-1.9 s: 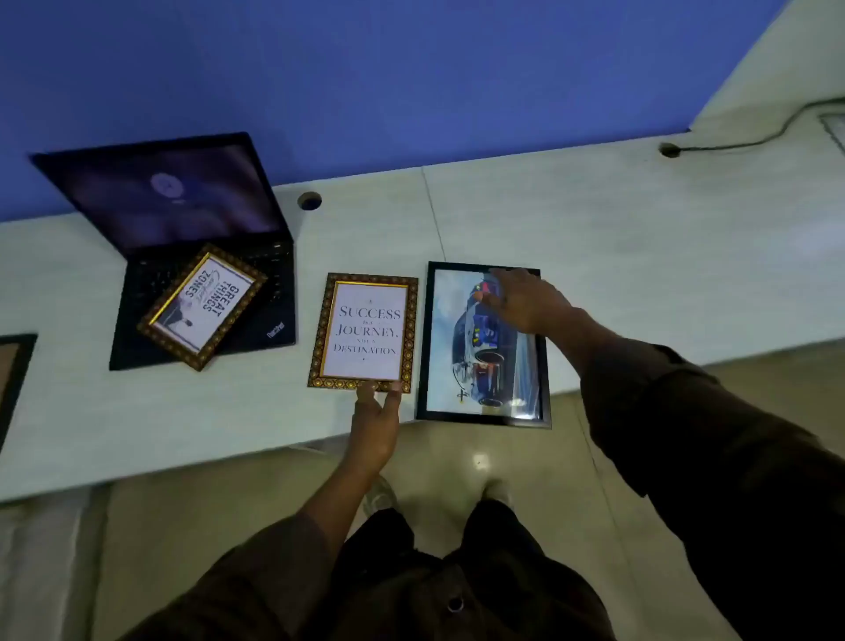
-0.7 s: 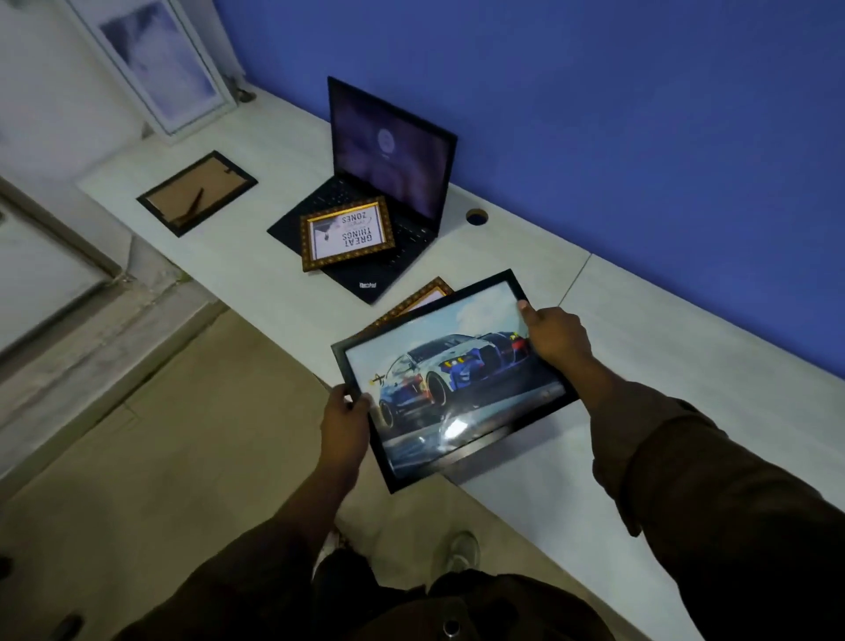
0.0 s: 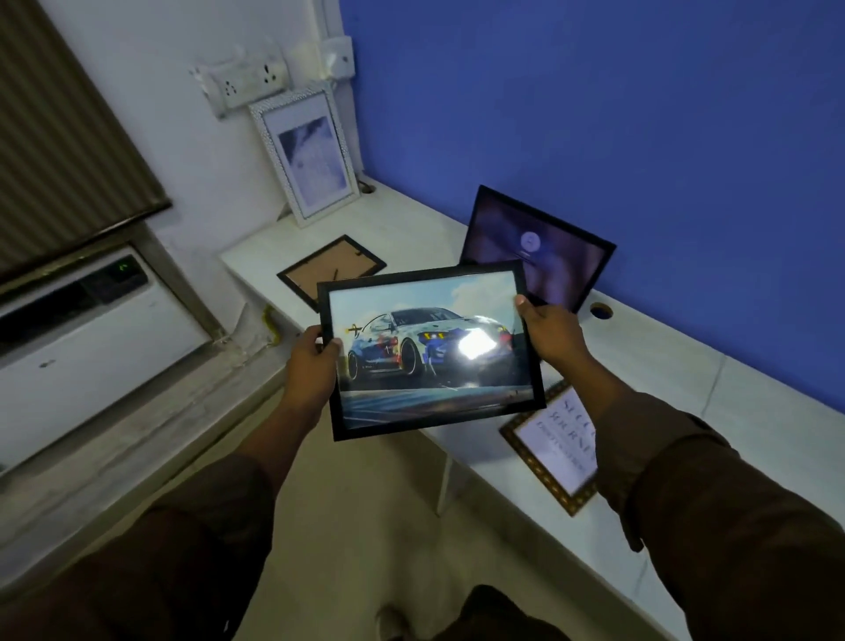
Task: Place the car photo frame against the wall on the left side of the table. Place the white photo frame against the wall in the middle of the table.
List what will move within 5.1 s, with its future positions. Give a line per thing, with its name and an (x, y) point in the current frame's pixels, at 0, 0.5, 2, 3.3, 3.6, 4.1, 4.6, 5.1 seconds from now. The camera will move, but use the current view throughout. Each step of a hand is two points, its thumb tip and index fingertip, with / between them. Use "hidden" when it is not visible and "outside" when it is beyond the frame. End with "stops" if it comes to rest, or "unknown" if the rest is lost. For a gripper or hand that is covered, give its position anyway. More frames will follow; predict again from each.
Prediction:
black-framed car photo: (430, 350) (365, 248) (451, 197) (466, 192) stops
white patterned 'Small Steps' frame: (308, 155) (308, 155) (308, 155) (308, 155) (308, 155) (312, 162) (329, 168) (353, 162)
left hand: (334, 339)/(338, 329) (283, 225)/(286, 220) (406, 162)/(407, 166) (315, 163)/(306, 164) (280, 163)/(271, 164) (288, 183)/(282, 189) (292, 176)/(294, 180) (311, 128)/(311, 128)
right hand: (517, 297)/(524, 336) (440, 210)/(445, 247) (487, 185)/(500, 192) (392, 153)/(408, 151) (348, 139)/(368, 137) (349, 147)/(350, 143) (360, 152)/(362, 155) (403, 173)/(405, 180)

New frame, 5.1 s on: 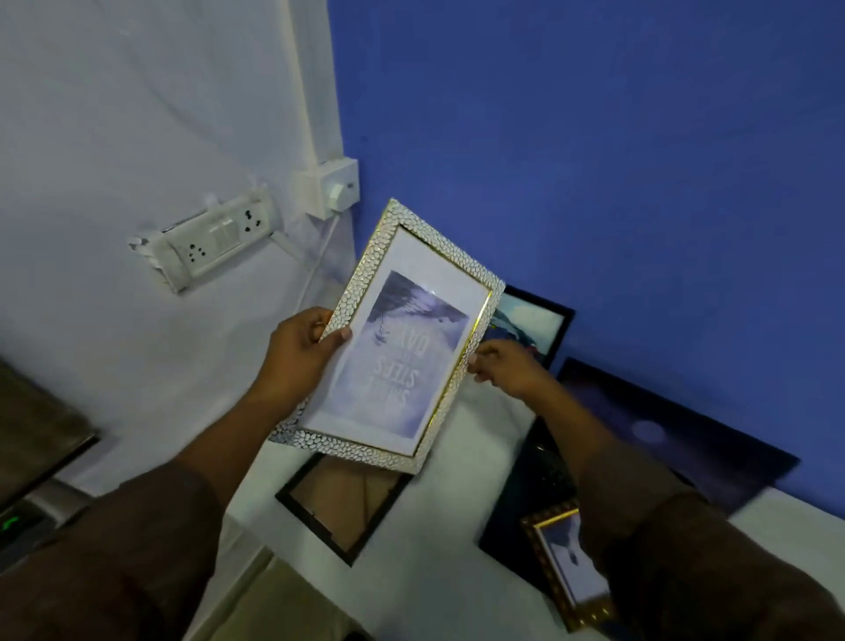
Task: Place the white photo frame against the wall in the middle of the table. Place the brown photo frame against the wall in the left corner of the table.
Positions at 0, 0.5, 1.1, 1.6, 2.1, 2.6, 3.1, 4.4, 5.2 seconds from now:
white patterned 'Small Steps' frame: (392, 344) (553, 447) outside outside outside outside outside outside outside
left hand: (347, 331)/(346, 330) (522, 390)/(519, 379) (638, 497)/(576, 448) outside outside outside outside/(842, 445) outside outside
right hand: (474, 362)/(473, 367) (735, 379)/(721, 371) outside outside outside outside outside outside outside

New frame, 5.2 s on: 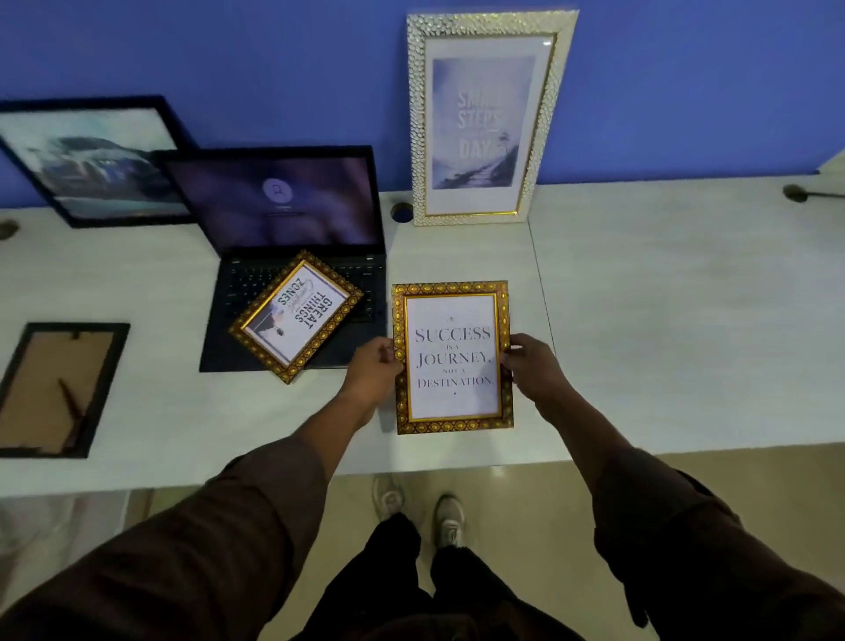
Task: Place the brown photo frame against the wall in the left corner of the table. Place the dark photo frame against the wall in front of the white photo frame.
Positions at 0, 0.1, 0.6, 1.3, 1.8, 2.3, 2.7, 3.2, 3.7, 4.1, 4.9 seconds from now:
brown ornate 'Success' frame: (453, 357) (435, 343) (248, 335) outside outside outside outside outside outside stops
dark 'Stay Focused' frame: (55, 390) (55, 390) (55, 390) (55, 390) (55, 390) (55, 390) (55, 390) (55, 390) (55, 390) (119, 392) (116, 384)
left hand: (397, 369)/(403, 355) (380, 366)/(387, 358) (164, 400)/(167, 380) outside outside outside outside outside outside outside outside
right hand: (505, 358)/(496, 348) (491, 340)/(481, 332) (288, 308)/(282, 302) outside outside outside outside outside (43, 308)/(72, 288) (71, 387)/(106, 364) (71, 376)/(102, 388)

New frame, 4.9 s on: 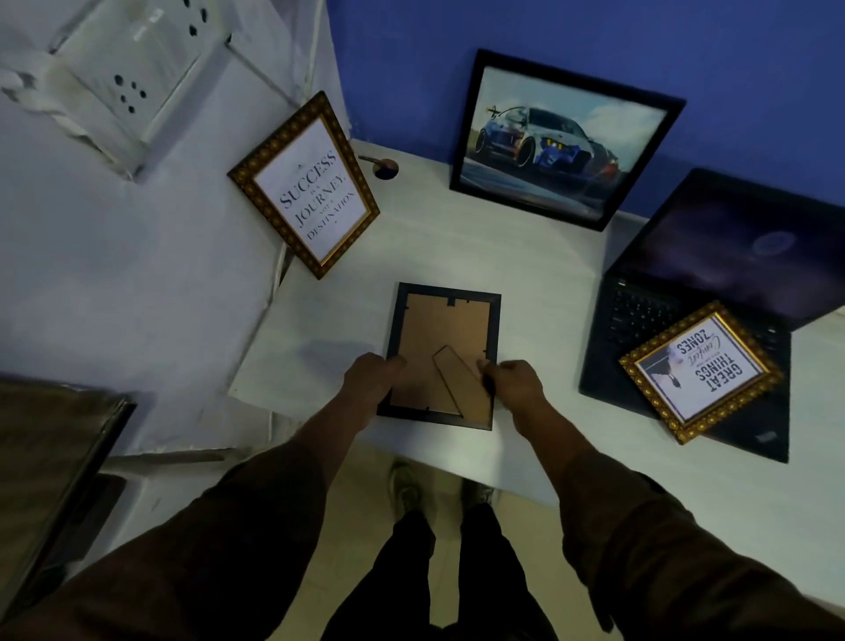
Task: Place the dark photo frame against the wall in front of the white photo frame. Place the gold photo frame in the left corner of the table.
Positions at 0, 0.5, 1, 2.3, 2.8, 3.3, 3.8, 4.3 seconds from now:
dark 'Stay Focused' frame: (442, 355) (458, 322) (566, 313) outside outside outside outside outside
left hand: (403, 359)/(396, 379) (447, 312)/(440, 328) (609, 359)/(615, 349) outside outside outside outside (779, 384)/(763, 400)
right hand: (481, 358)/(490, 376) (487, 319)/(509, 350) (622, 388)/(613, 381) outside outside outside outside outside

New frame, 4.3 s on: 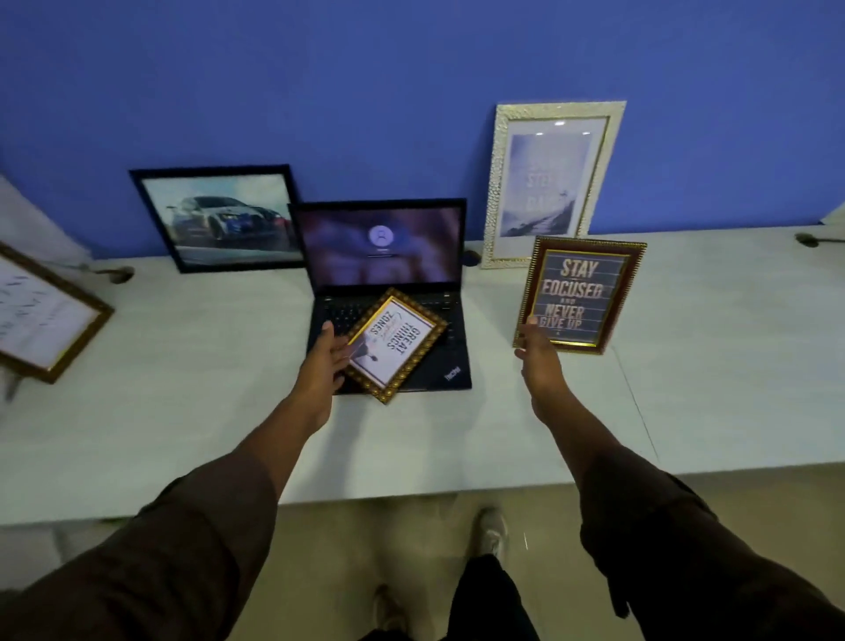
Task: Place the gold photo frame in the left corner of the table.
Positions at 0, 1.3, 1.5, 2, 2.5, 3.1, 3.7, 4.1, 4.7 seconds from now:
gold ornate 'Great Things' frame: (388, 344) (378, 345) (360, 347) (232, 373) (96, 359) (123, 316) (137, 321) (145, 323) (161, 336)
left hand: (333, 323)/(359, 340) (329, 329)/(326, 341) (293, 306)/(289, 315) (148, 353)/(169, 358) outside/(17, 365) outside/(83, 318) (43, 335)/(97, 322) (75, 337)/(96, 322) (80, 347)/(112, 342)
right hand: (533, 316)/(528, 323) (406, 326)/(405, 322) (379, 309)/(372, 315) (228, 312)/(237, 324) (155, 295)/(138, 323) (161, 241)/(142, 262) (168, 254)/(154, 283) (165, 247)/(172, 278) (181, 271)/(189, 292)

